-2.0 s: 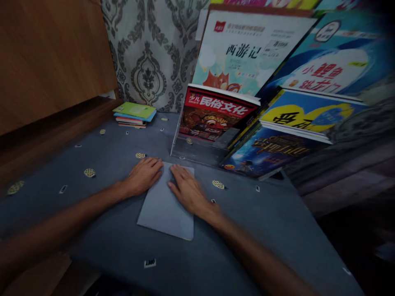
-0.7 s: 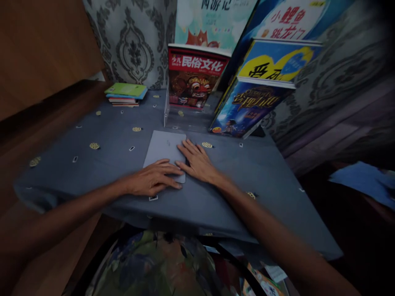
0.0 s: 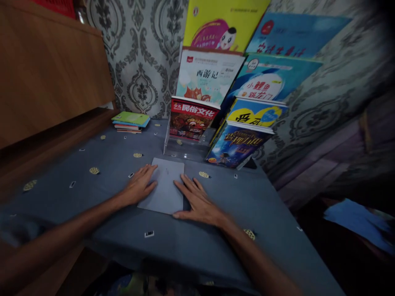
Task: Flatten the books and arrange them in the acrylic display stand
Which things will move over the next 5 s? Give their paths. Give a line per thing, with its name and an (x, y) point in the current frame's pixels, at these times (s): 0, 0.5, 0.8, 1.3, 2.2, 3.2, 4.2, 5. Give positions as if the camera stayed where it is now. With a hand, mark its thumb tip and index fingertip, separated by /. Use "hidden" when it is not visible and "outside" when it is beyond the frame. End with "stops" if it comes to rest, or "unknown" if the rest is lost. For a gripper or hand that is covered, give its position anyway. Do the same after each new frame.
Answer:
grey notebook: (163, 184) (164, 179) (168, 171) (159, 181) (159, 177) (159, 177) (163, 176) (166, 172)
left hand: (155, 180)/(156, 166) (158, 167)/(157, 165) (157, 163)/(158, 157) (159, 162)/(163, 163) (177, 191)/(175, 183) (173, 182)/(170, 182) (156, 161)/(153, 162) (167, 196)/(172, 190)
right hand: (172, 219)/(174, 181) (174, 215)/(176, 177) (177, 199)/(178, 171) (167, 211)/(161, 189) (182, 169)/(173, 164) (184, 180)/(179, 180) (184, 167)/(177, 158) (174, 187)/(171, 175)

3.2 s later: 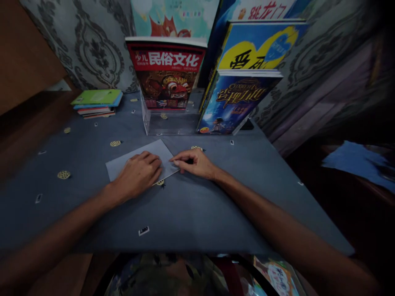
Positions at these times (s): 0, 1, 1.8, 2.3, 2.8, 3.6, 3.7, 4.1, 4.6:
grey notebook: (143, 166) (151, 162) (149, 158) (148, 161) (150, 162) (151, 137) (151, 137) (153, 133) (159, 122)
left hand: (161, 168)/(159, 167) (137, 147)/(136, 149) (156, 186)/(162, 177) (140, 154)/(141, 145) (137, 147)/(137, 147) (130, 130)/(138, 118) (130, 132)/(140, 118) (130, 132)/(141, 117) (143, 124)/(148, 110)
right hand: (173, 163)/(168, 164) (172, 146)/(162, 138) (162, 174)/(158, 160) (158, 177)/(158, 155) (160, 163)/(161, 144) (176, 137)/(170, 133) (175, 139)/(169, 135) (177, 139)/(171, 137) (181, 120)/(180, 126)

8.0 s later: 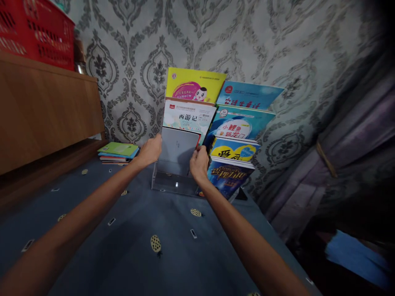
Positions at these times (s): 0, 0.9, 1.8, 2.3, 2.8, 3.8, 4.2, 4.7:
green book with guitar-playing boy on the cover: (118, 149) (118, 149) (118, 149) (118, 149) (118, 149) (116, 149) (113, 162) (118, 201)
left hand: (161, 141)/(160, 143) (160, 142)/(159, 144) (159, 146)/(157, 145) (153, 162)/(151, 158) (126, 160)/(124, 159) (117, 159)/(119, 159) (112, 176)/(114, 177) (135, 233)/(132, 224)
right hand: (196, 151)/(194, 150) (194, 152)/(194, 149) (194, 157)/(192, 153) (192, 165)/(195, 156) (178, 194)/(177, 183) (174, 199)/(169, 192) (173, 199)/(168, 194) (172, 199)/(167, 195)

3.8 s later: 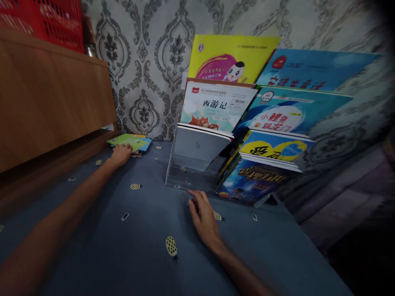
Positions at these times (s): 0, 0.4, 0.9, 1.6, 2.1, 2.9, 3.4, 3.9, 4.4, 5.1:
green book with guitar-playing boy on the cover: (128, 141) (125, 156) (131, 203) (134, 214) (135, 222) (135, 222) (135, 222) (135, 222) (134, 229) (135, 225)
left hand: (129, 151)/(131, 151) (125, 169)/(126, 169) (149, 233)/(145, 222) (134, 191)/(139, 185) (133, 192)/(139, 185) (133, 195)/(140, 188) (134, 195)/(140, 188) (135, 201)/(142, 192) (137, 263)/(153, 223) (143, 222)/(137, 227)
right hand: (191, 200)/(185, 192) (190, 200)/(184, 193) (189, 200)/(183, 195) (149, 215)/(144, 207) (159, 208)/(156, 197) (155, 188)/(150, 179) (174, 173)/(182, 153) (160, 221)/(155, 210) (162, 222)/(155, 210) (165, 234)/(160, 225)

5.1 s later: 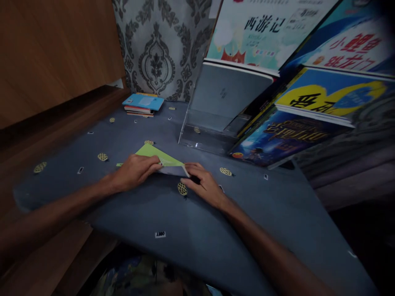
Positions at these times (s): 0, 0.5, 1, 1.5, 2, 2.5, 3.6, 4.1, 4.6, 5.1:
green book with guitar-playing boy on the cover: (156, 162) (181, 152) (177, 187) (176, 188) (178, 169) stops
left hand: (161, 165)/(154, 171) (166, 126)/(158, 147) (167, 155)/(171, 157) (163, 155)/(168, 154) (165, 157)/(171, 155) (166, 158)/(170, 156) (190, 229)/(203, 212) (193, 205)/(202, 195) (188, 201)/(202, 200) (168, 151)/(175, 147)
right hand: (180, 177)/(174, 172) (188, 172)/(187, 170) (194, 185)/(187, 184) (199, 177)/(207, 186) (168, 167)/(166, 160) (204, 163)/(197, 161) (207, 163)/(198, 159) (207, 164)/(198, 159) (204, 166)/(196, 158) (195, 168)/(188, 161)

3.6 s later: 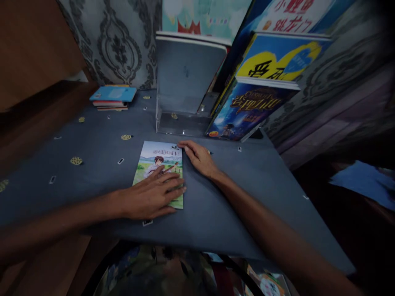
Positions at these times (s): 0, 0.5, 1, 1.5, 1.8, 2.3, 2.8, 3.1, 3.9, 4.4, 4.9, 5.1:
green book with guitar-playing boy on the cover: (159, 171) (159, 171) (159, 171) (159, 171) (159, 171) (159, 171) (159, 171) (159, 171) (158, 156) (138, 154) stops
left hand: (174, 209)/(185, 190) (175, 187)/(184, 176) (170, 184)/(184, 180) (146, 141)/(154, 136) (144, 139)/(152, 133) (144, 139)/(152, 133) (145, 139)/(151, 133) (144, 166)/(149, 142) (181, 186)/(184, 168) (148, 177)/(140, 176) (164, 160)/(161, 156) (164, 159)/(159, 156)
right hand: (184, 145)/(176, 143) (184, 146)/(176, 143) (182, 149)/(174, 143) (174, 153)/(167, 147) (149, 152)/(140, 146) (143, 179)/(126, 179) (161, 183)/(150, 179) (172, 167)/(163, 163) (185, 152)/(175, 146) (182, 150)/(171, 146) (180, 147)/(170, 143) (179, 148)/(169, 143)

